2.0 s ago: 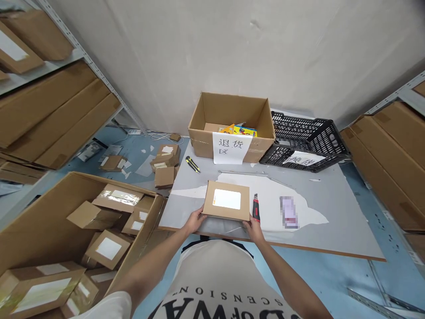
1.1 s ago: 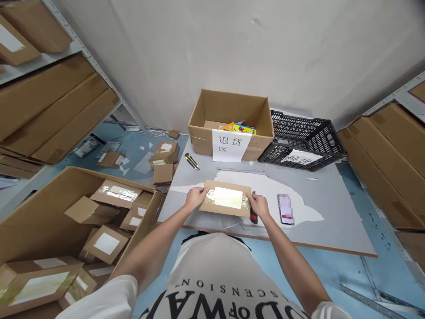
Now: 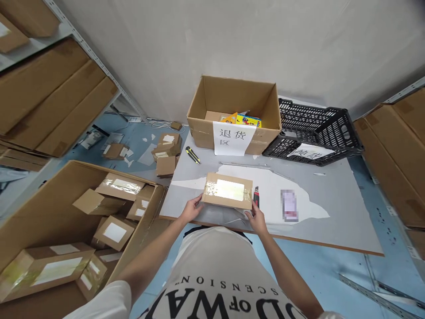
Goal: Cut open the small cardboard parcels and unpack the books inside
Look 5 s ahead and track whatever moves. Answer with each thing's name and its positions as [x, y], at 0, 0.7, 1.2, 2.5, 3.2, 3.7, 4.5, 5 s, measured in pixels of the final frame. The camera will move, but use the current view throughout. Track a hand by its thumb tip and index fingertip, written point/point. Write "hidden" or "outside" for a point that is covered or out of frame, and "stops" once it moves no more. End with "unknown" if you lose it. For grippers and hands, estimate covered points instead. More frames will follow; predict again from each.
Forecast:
left hand: [205, 205]/[206, 195] [206, 189]/[207, 190] [209, 189]/[210, 185] [205, 206]/[207, 202] [207, 184]/[207, 185] [209, 187]/[208, 184] [216, 204]/[216, 190] [219, 209]/[222, 197]
right hand: [247, 211]/[250, 199] [251, 195]/[248, 194] [247, 191]/[245, 195] [243, 213]/[244, 202] [247, 190]/[245, 192] [247, 190]/[247, 191] [253, 207]/[261, 200] [253, 206]/[258, 200]

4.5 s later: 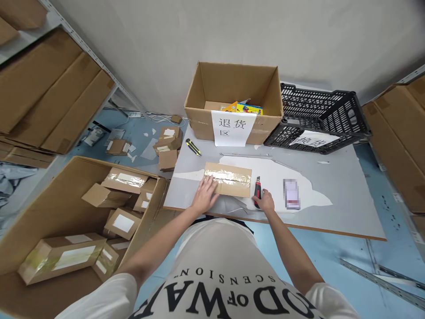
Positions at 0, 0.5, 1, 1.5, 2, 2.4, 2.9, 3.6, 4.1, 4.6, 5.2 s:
red and black utility knife: [258, 191] [256, 188] [238, 184] [200, 176] [200, 175] [214, 175] [245, 177] [263, 184] [270, 188] [265, 187] [263, 187]
left hand: [217, 193]/[217, 181] [220, 199]/[223, 187] [219, 199]/[223, 185] [217, 200]/[222, 185] [216, 198]/[222, 185] [215, 198]/[222, 185] [214, 198]/[222, 185] [214, 199]/[223, 185] [223, 198]/[223, 180] [225, 198]/[223, 168] [226, 196]/[223, 167]

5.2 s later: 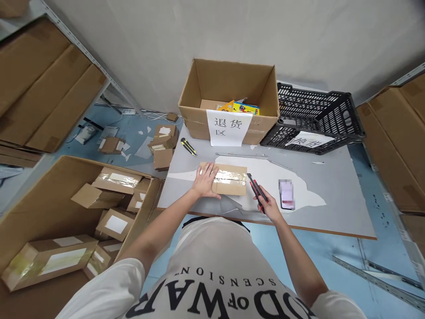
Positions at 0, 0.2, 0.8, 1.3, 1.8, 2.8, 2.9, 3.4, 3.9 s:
red and black utility knife: [257, 191] [258, 190] [261, 204] [264, 203] [255, 190] [251, 161] [248, 157] [241, 156] [253, 165]
left hand: [221, 198]/[218, 168] [221, 196]/[218, 168] [221, 194]/[218, 167] [221, 196]/[217, 167] [193, 160]/[198, 158] [187, 183]/[198, 179] [188, 190]/[200, 186] [195, 199]/[208, 198] [198, 179]/[205, 181]
right hand: [260, 196]/[260, 185] [260, 196]/[259, 185] [264, 208]/[261, 197] [268, 209]/[268, 197] [258, 194]/[256, 191] [253, 162]/[251, 163] [248, 156]/[247, 157] [240, 155]/[241, 156] [253, 167]/[252, 168]

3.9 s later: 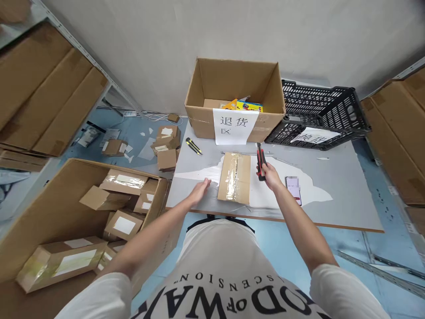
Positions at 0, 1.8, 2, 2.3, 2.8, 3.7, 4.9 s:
red and black utility knife: [260, 162] [252, 161] [254, 161] [267, 177] [262, 191] [266, 195] [275, 196]
right hand: [261, 164]/[260, 165] [251, 159]/[250, 160] [253, 161]/[252, 162] [267, 178]/[265, 176] [264, 195]/[264, 184] [268, 199]/[265, 188] [279, 203]/[279, 192]

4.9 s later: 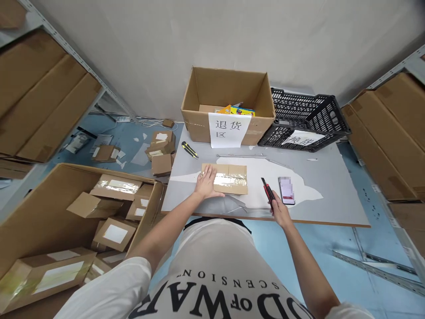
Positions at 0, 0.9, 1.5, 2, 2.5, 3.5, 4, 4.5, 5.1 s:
red and black utility knife: [269, 194] [256, 186] [246, 189] stops
left hand: [224, 194]/[216, 169] [221, 198]/[223, 186] [221, 204]/[223, 188] [220, 207]/[222, 189] [208, 196]/[209, 174] [201, 188]/[207, 168] [211, 179]/[215, 178] [221, 186]/[219, 185] [212, 197]/[201, 168]
right hand: [273, 200]/[273, 190] [252, 195]/[257, 186] [232, 179]/[230, 166] [234, 157]/[236, 157] [239, 157]/[240, 150] [238, 207]/[228, 196] [233, 181]/[227, 180] unknown

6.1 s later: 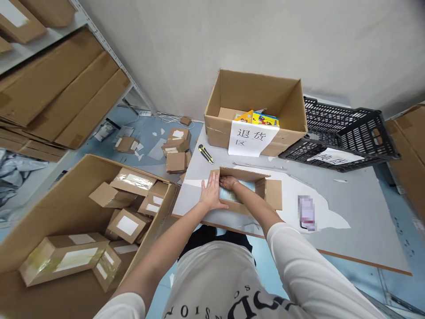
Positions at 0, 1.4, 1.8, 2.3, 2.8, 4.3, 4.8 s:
small cardboard parcel: [242, 191] [242, 197] [242, 205] [255, 215] stops
colorful children's book: [236, 190] [273, 195] [278, 206] [271, 206] [298, 208] [239, 170] [198, 144]
translucent white wrapping sheet: [236, 190] [275, 200] [283, 212] [276, 217] [293, 221] [294, 185] [224, 191]
left hand: [227, 208]/[219, 176] [229, 201]/[217, 173] [240, 205]/[232, 179] [247, 193]/[246, 186] [244, 187]/[246, 189] [218, 167]/[219, 159] [185, 149]/[191, 143]
right hand: [225, 188]/[219, 186] [288, 190]/[285, 188] [268, 211]/[269, 202] [260, 211]/[274, 195] [278, 203]/[272, 192] [279, 182]/[277, 175] [195, 183]/[189, 169]

